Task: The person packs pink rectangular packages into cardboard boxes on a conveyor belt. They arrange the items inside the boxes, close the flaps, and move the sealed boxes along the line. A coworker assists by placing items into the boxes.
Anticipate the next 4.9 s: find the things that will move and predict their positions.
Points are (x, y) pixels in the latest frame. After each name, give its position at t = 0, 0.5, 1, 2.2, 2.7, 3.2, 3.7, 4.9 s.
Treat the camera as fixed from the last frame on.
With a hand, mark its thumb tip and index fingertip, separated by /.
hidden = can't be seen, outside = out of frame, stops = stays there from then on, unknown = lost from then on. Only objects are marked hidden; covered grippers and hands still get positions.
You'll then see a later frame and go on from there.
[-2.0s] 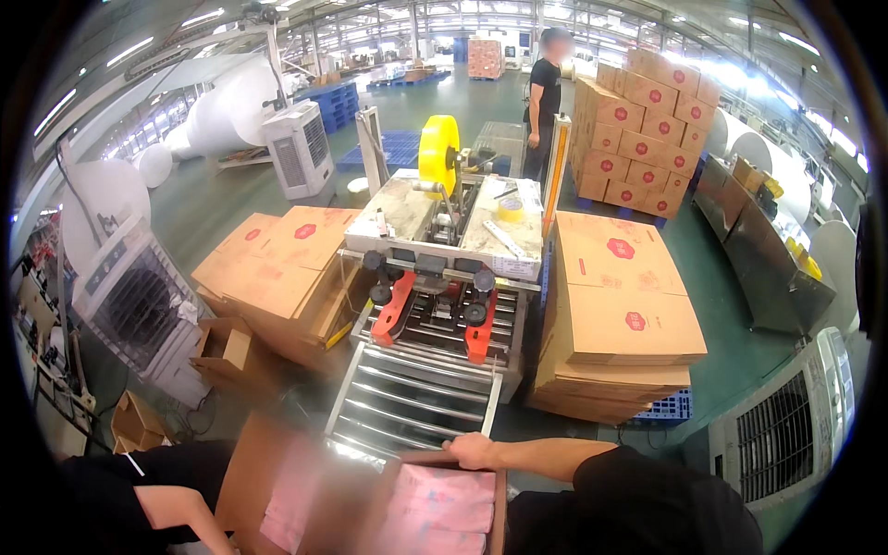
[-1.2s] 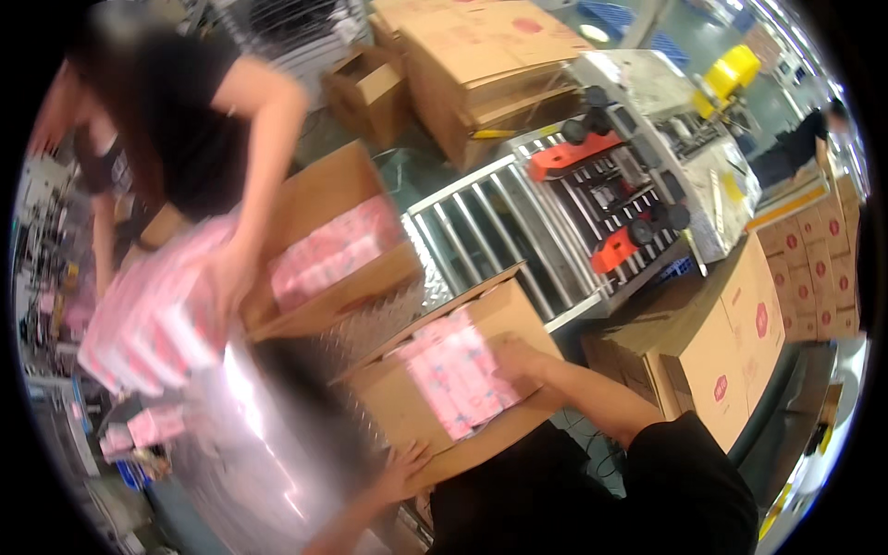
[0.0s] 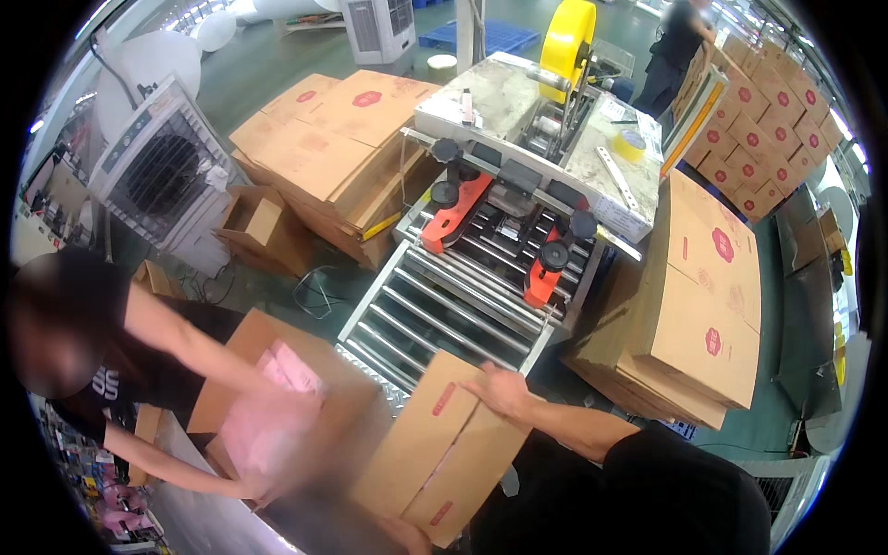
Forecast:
cardboard box with red logo: (444, 447) (439, 329) (464, 248) hidden hidden hidden hidden hidden
cardboard box with red logo: (708, 289) (708, 289) (708, 289) (775, 292) (472, 524) (452, 519) (446, 531) (487, 493)
left hand: (389, 509)/(380, 505) (382, 369)/(379, 369) (482, 302)/(471, 303) (499, 545)/(472, 518) outside outside outside outside
right hand: (466, 381)/(489, 370) (459, 278)/(452, 268) (444, 280)/(438, 260) unknown

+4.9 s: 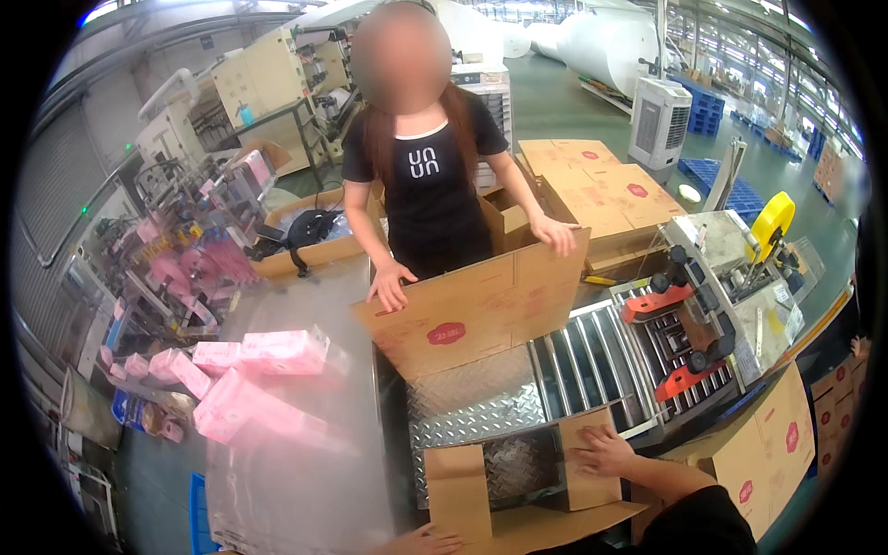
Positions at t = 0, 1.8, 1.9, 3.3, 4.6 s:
cardboard box with red logo: (527, 493) (589, 419) (587, 422) (496, 465) (464, 459)
left hand: outside/(462, 543) (472, 501)/(468, 489) (465, 497)/(460, 485) (358, 484)/(349, 466) (304, 510)/(283, 498)
right hand: (578, 469)/(573, 451) (687, 472)/(689, 458) (688, 468)/(689, 455) (563, 455)/(562, 432) (293, 478)/(281, 440)

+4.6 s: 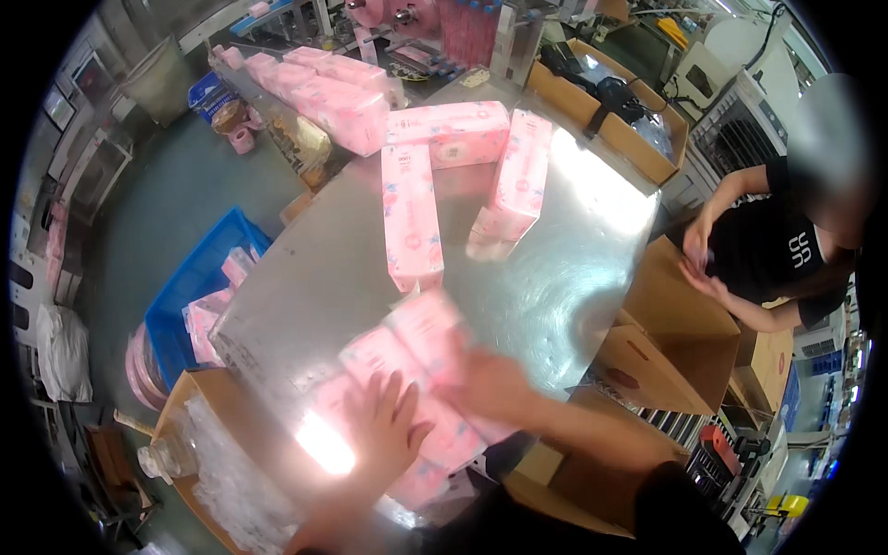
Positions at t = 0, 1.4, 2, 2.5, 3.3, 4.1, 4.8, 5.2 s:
pink tissue pack: (372, 444) (332, 475) (313, 455) (296, 434) (514, 433) hidden hidden hidden
pink tissue pack: (409, 395) (369, 437) (356, 430) (345, 423) (556, 453) hidden hidden hidden
pink tissue pack: (447, 354) (412, 403) (394, 409) (378, 415) (570, 465) hidden hidden hidden
pink tissue pack: (411, 215) (411, 215) (425, 323) (438, 406) (618, 482) hidden hidden hidden
pink tissue pack: hidden (438, 231) (485, 348) (479, 376) (624, 495) hidden hidden hidden
left hand: (424, 426)/(405, 392) (339, 471)/(315, 449) (309, 444)/(311, 436) (289, 440)/(288, 421) (523, 489)/(517, 461) (545, 421)/(544, 403) (351, 502)/(339, 501) (349, 505)/(324, 491)
right hand: (450, 383)/(470, 321) (454, 237)/(433, 216) (461, 351)/(470, 298) (485, 374)/(478, 357) (606, 524)/(616, 500) (569, 446)/(579, 423) (590, 458)/(598, 441) (551, 464)/(549, 444)

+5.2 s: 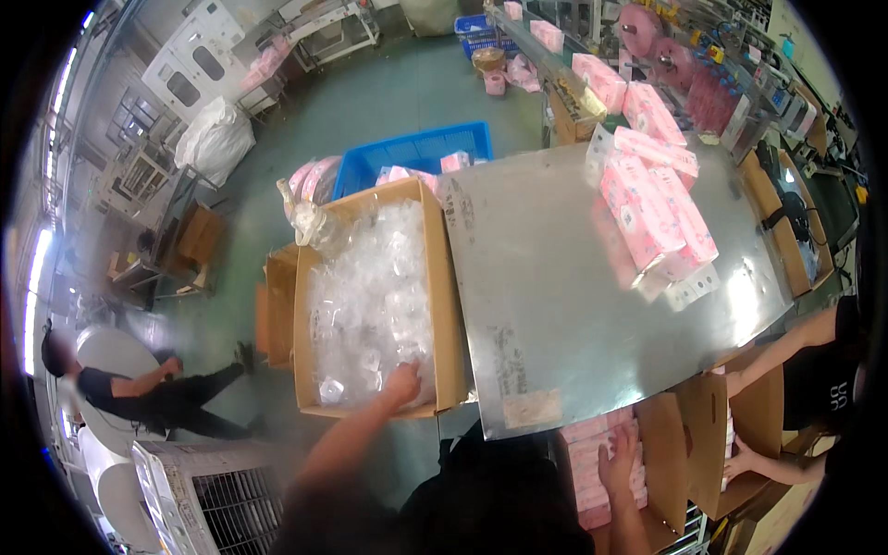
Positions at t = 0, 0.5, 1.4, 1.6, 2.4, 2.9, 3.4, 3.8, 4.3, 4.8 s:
clear plastic hooks: (407, 364) (408, 356) (630, 492) hidden hidden hidden hidden hidden hidden hidden
pink tissue pack: hidden hidden hidden hidden (695, 88) (695, 88) (692, 140) (590, 193) (614, 197) (546, 169)
pink tissue pack: hidden hidden hidden hidden (666, 158) (692, 173) (697, 215) (549, 258) (564, 256) (553, 253)
pink tissue pack: hidden hidden hidden hidden hidden hidden (689, 33) (689, 33) (689, 33) (653, 129)
left hand: (423, 373)/(413, 349) (393, 351)/(406, 330) (635, 463)/(629, 454) (608, 477)/(606, 461) (367, 359)/(360, 349) (549, 193)/(558, 170) (624, 216)/(646, 198) (500, 326)/(515, 287) (526, 277)/(521, 242) (542, 282)/(534, 251)
right hand: (605, 448)/(617, 428) (568, 443)/(582, 419) (634, 511)/(643, 505) (615, 506)/(629, 505) (624, 244)/(639, 225) (652, 203)/(671, 180) (667, 262)/(677, 238) (538, 333)/(538, 301) (546, 299)/(562, 264) (648, 183)/(660, 157)

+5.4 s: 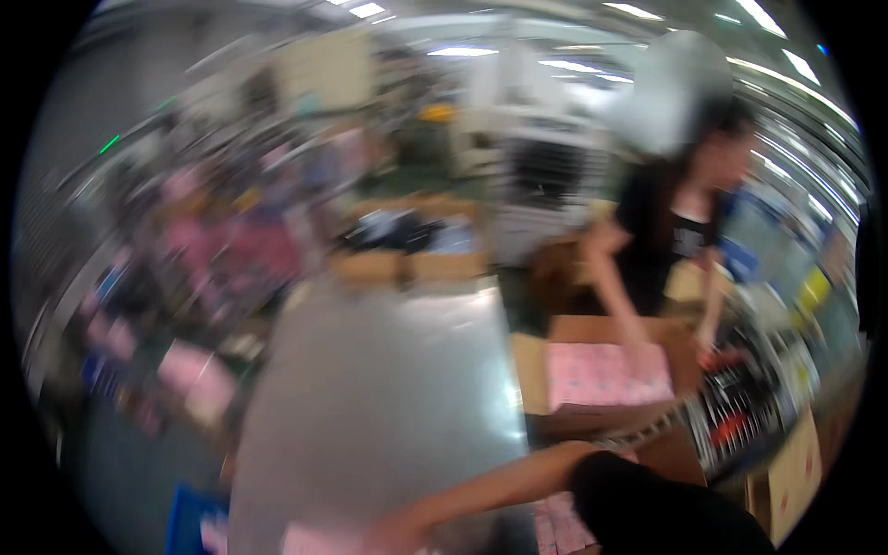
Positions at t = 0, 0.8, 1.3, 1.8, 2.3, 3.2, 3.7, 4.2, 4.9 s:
cardboard box with red logo: (610, 479) (610, 479) (610, 479) (610, 479) (610, 479) (610, 479) (610, 479) (627, 507) (639, 504)
pink tissue pack: outside outside outside outside outside (649, 476) (641, 477) hidden hidden
pink tissue pack: outside outside outside outside outside (591, 509) (590, 509) hidden hidden
pink tissue pack: (347, 541) (352, 554) (352, 554) (352, 554) (362, 550) (631, 495) (626, 494) hidden hidden
pink tissue pack: (197, 377) (324, 456) (383, 512) (383, 512) (376, 518) (647, 490) (637, 492) hidden hidden
pink tissue pack: (118, 337) (118, 337) (118, 337) (335, 401) (390, 478) (655, 493) (640, 493) hidden hidden
left hand: outside outside outside outside outside (567, 547)/(540, 536) (568, 510)/(564, 485) (561, 528)/(540, 511) (597, 539)/(603, 528)
right hand: outside (372, 477)/(344, 441) (323, 395)/(322, 370) (338, 430)/(312, 392) (368, 486)/(364, 473) (680, 516)/(676, 487) (629, 487)/(629, 464) (682, 484)/(688, 475) (666, 497)/(667, 492)

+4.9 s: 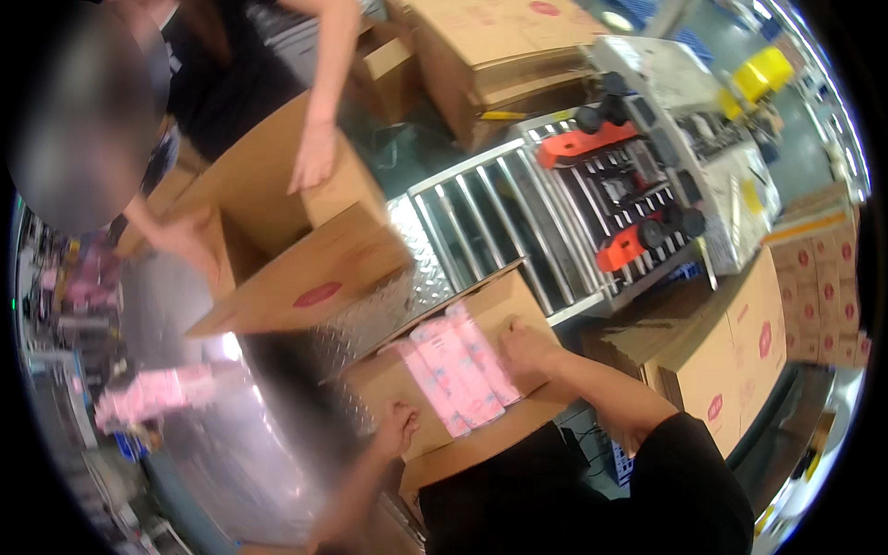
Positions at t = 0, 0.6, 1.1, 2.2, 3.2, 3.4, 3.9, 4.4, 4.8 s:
cardboard box with red logo: (451, 382) (469, 355) (463, 362) (544, 205) (759, 389) (759, 389) hidden hidden hidden
flat cardboard box with red logo: hidden hidden hidden hidden hidden (647, 376) (396, 435) (370, 456) (415, 412)
left hand: (412, 426)/(415, 411) (415, 412)/(391, 406) (385, 394)/(363, 387) (469, 216)/(456, 215) (547, 447)/(595, 428) (390, 442)/(376, 420) (390, 446)/(349, 419) (353, 447)/(330, 476) (402, 471)/(379, 448)
right hand: (502, 360)/(511, 347) (508, 328)/(519, 321) (485, 375)/(477, 346) (607, 218)/(613, 197) unknown

